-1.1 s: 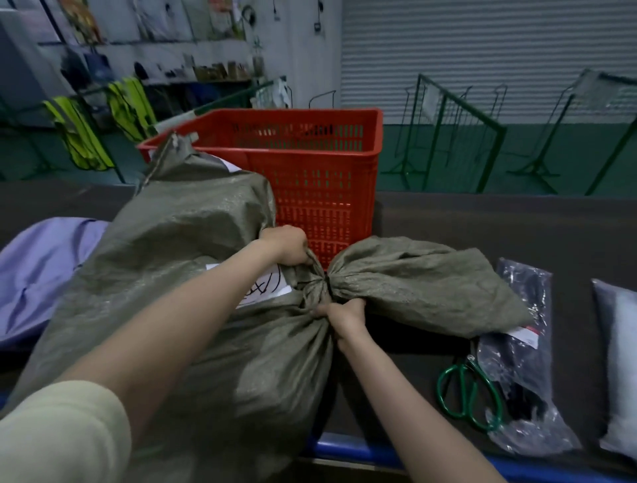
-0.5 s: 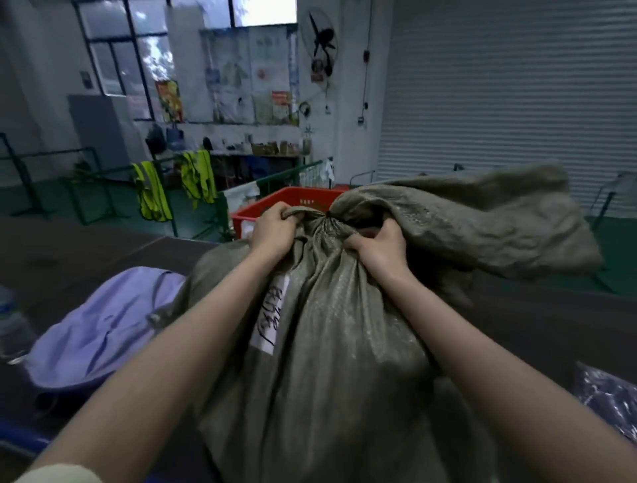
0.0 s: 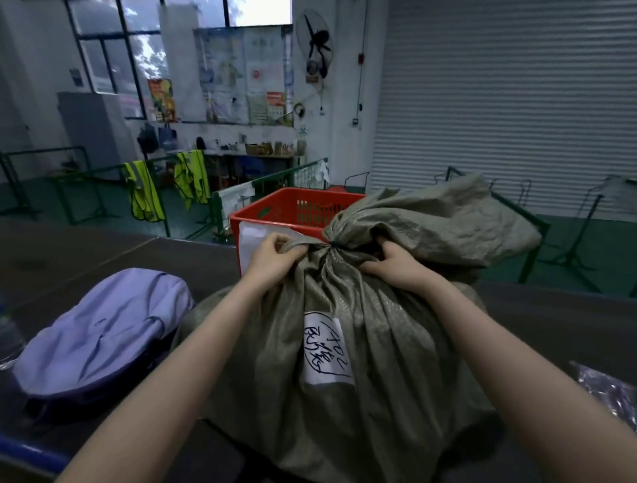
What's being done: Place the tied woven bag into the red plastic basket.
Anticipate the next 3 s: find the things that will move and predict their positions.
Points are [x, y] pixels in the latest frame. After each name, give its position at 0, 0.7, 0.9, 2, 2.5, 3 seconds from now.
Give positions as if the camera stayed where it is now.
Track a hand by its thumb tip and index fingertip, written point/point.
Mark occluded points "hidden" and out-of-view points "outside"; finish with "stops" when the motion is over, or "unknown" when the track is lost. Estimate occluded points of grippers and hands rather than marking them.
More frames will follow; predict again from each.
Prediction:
tied gray-green woven bag: [343, 339] [338, 347] [336, 341] [282, 169] [281, 87] [330, 96]
left hand: [306, 245]/[299, 245] [268, 260]/[270, 272] [270, 251]/[279, 260] outside outside outside
right hand: [357, 266]/[363, 242] [376, 295]/[397, 291] [388, 268]/[392, 265] outside outside outside

